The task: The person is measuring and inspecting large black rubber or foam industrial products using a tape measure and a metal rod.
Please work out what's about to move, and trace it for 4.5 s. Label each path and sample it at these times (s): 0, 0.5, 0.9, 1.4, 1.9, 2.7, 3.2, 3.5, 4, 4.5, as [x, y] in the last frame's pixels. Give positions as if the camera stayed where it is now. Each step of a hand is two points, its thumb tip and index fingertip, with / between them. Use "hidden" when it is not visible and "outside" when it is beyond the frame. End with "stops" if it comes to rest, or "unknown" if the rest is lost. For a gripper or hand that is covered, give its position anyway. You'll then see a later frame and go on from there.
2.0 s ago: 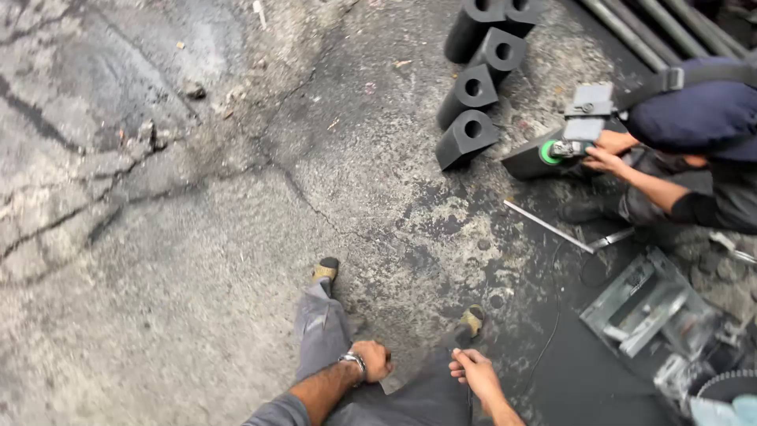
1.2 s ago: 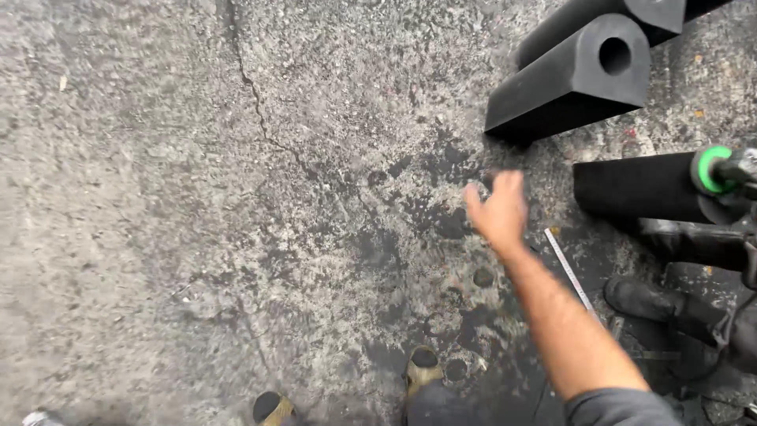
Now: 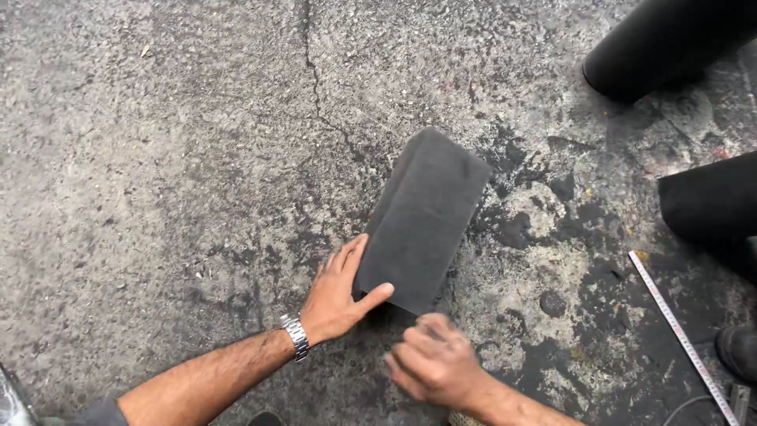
black D-shaped rubber block with hole: [423, 221] [416, 203] [389, 199] [391, 271] [382, 261] stops
white measuring tape strip: [684, 338] [709, 369] [618, 280] [490, 258] [416, 262] [392, 271] [439, 197] [373, 227] [318, 291] [357, 298]
left hand: [382, 280]/[358, 232] [386, 271]/[355, 221] [395, 285]/[355, 205] [343, 337]/[366, 323] [314, 300]/[297, 299] [268, 306]/[274, 305] [298, 300]/[309, 298] [316, 300]/[323, 297] [326, 300]/[331, 286] [296, 310]/[304, 302]
right hand: [397, 358]/[406, 354] [682, 346]/[704, 341] [624, 302]/[630, 304] [489, 262]/[487, 253] [415, 279]/[411, 270] [440, 279]/[445, 265] [450, 233]/[446, 232] [431, 261]/[428, 261] [407, 299]/[398, 290] [467, 288]/[471, 279]

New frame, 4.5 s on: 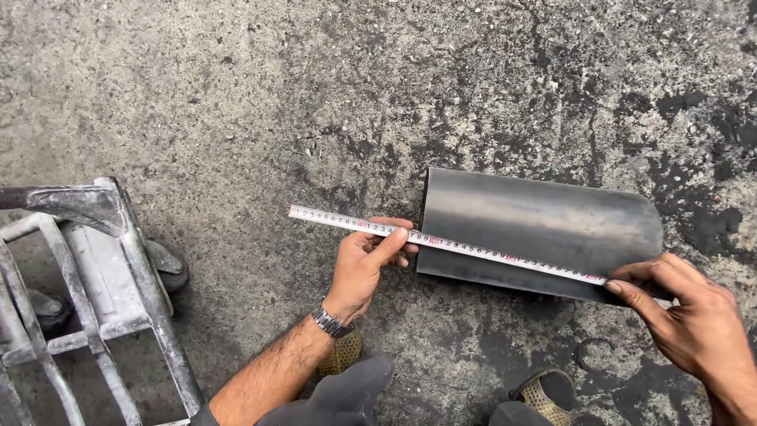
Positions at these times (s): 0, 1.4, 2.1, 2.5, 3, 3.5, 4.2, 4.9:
white measuring tape strip: [473, 251] [468, 256] [463, 255] [459, 254] [444, 250] [523, 301] [509, 269] [511, 269]
left hand: [398, 233]/[409, 225] [395, 247]/[388, 238] [391, 244]/[387, 238] [390, 243]/[384, 237] [390, 247]/[382, 236] [448, 269]/[441, 260] [369, 240]/[376, 233] [386, 254]/[383, 246]
right hand: [612, 292]/[622, 282] [657, 289]/[660, 289] [649, 292]/[656, 292] [648, 291]/[655, 288] [638, 296]/[657, 280] [564, 315]/[580, 283] [595, 294]/[602, 284] [609, 289]/[617, 282]

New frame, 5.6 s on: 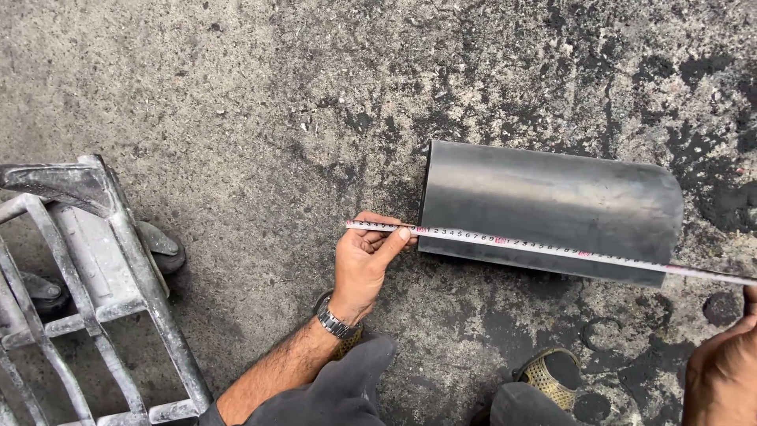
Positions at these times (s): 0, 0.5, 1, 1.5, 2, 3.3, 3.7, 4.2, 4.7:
black D-shaped rubber block with hole: [550, 213] [550, 213] [550, 213] [550, 213] [550, 213] [560, 117] [511, 217] [476, 181] [488, 186]
white measuring tape strip: [550, 250] [685, 242] [737, 261] [723, 264] [577, 249] outside outside [582, 48] [411, 187]
left hand: [404, 233]/[400, 226] [405, 226]/[400, 216] [405, 218]/[402, 209] [406, 222]/[402, 214] [403, 228]/[398, 220] [454, 100]/[438, 97] [414, 168]/[425, 179] [414, 162]/[402, 169] [391, 121]/[398, 116]
right hand: outside/[754, 290] [715, 280]/[706, 270] [707, 279]/[692, 278] [700, 281]/[683, 279] [687, 271]/[684, 282] [730, 139]/[718, 147] [613, 227]/[627, 242] [605, 108]/[621, 97] [630, 170]/[636, 162]

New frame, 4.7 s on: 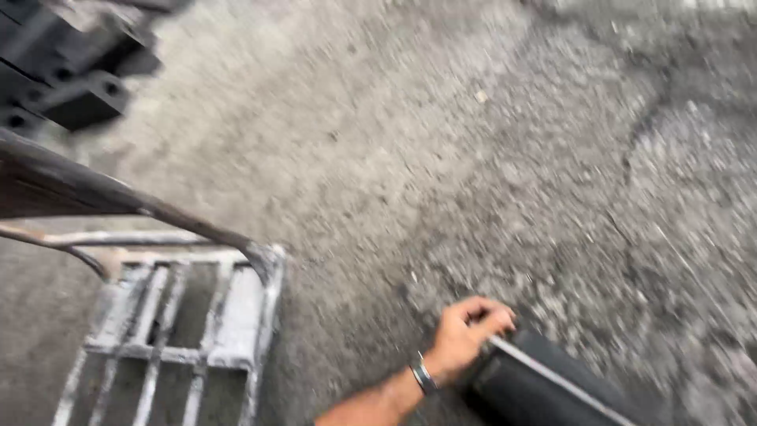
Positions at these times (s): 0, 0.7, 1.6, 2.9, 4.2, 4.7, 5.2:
white measuring tape strip: [574, 389] [627, 330] [627, 318] [735, 383] [723, 380] [702, 368] [673, 360]
left hand: [506, 317]/[508, 314] [497, 309]/[498, 303] [503, 313]/[499, 304] [500, 296]/[496, 284] [498, 298]/[493, 286] [490, 303]/[486, 293] [493, 306]/[490, 296]
right hand: outside/[719, 425] outside outside outside outside outside outside

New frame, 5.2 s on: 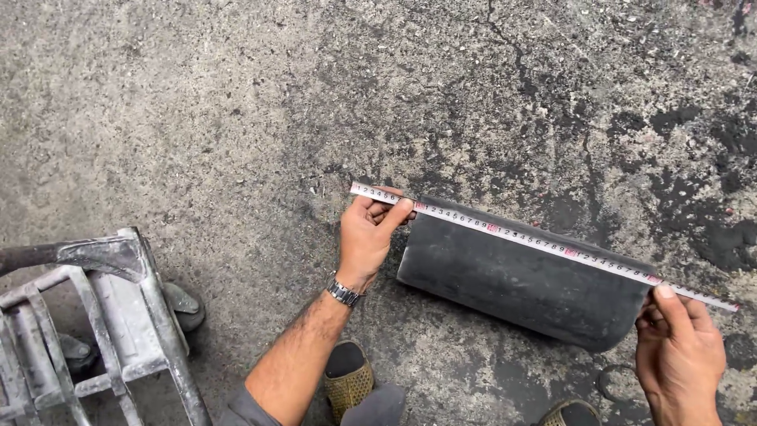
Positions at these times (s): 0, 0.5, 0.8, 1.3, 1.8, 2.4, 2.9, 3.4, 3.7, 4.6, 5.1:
black D-shaped rubber block with hole: [526, 275] [526, 275] [519, 258] [518, 253] [493, 269] [488, 242] [543, 331] [558, 340] [563, 346] [570, 328] [566, 260]
white measuring tape strip: [538, 244] [531, 243] [517, 215] [497, 231] [456, 169] [454, 315] outside outside outside outside [691, 358]
left hand: [403, 203]/[400, 193] [404, 201]/[400, 191] [389, 191]/[384, 182] [368, 196]/[375, 195] [366, 206]/[379, 205] [353, 237]/[367, 231] [509, 417]/[486, 389] [505, 417]/[493, 401] [499, 407]/[494, 404] [517, 383]/[530, 385] [506, 307]/[512, 308]
right hand: [664, 292]/[663, 303] [658, 294]/[657, 298] [619, 304]/[645, 276] [616, 301]/[618, 282] [528, 358]/[581, 327] [550, 323]/[555, 297] [662, 378]/[683, 343] outside outside [593, 365]/[610, 341] [614, 332]/[665, 269]

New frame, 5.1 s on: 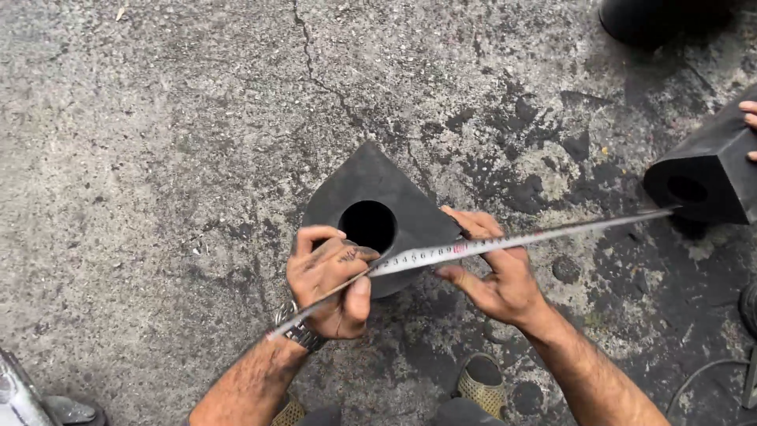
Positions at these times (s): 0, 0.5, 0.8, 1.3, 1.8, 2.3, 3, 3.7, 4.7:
black D-shaped rubber block with hole: [378, 221] [385, 230] [386, 228] [386, 228] [386, 228] [386, 228] [388, 223] [365, 221] [362, 223]
white measuring tape strip: [461, 250] [564, 245] [584, 279] [530, 272] [506, 270] [486, 269] [511, 239] [493, 243] [493, 243]
left hand: [360, 277]/[364, 275] [391, 235]/[376, 161] [463, 404]/[483, 366] [440, 391]/[459, 344] [456, 398]/[471, 361] [457, 319]/[456, 248] [407, 298]/[383, 248] [410, 274]/[375, 246] [396, 301]/[369, 248]
right hand: [443, 269]/[448, 212] [592, 241]/[565, 249] [601, 259]/[579, 265] [551, 258]/[538, 262] [520, 257]/[511, 259] [497, 258]/[487, 258] [503, 246]/[505, 247] [430, 283]/[434, 281] [482, 252]/[494, 245]

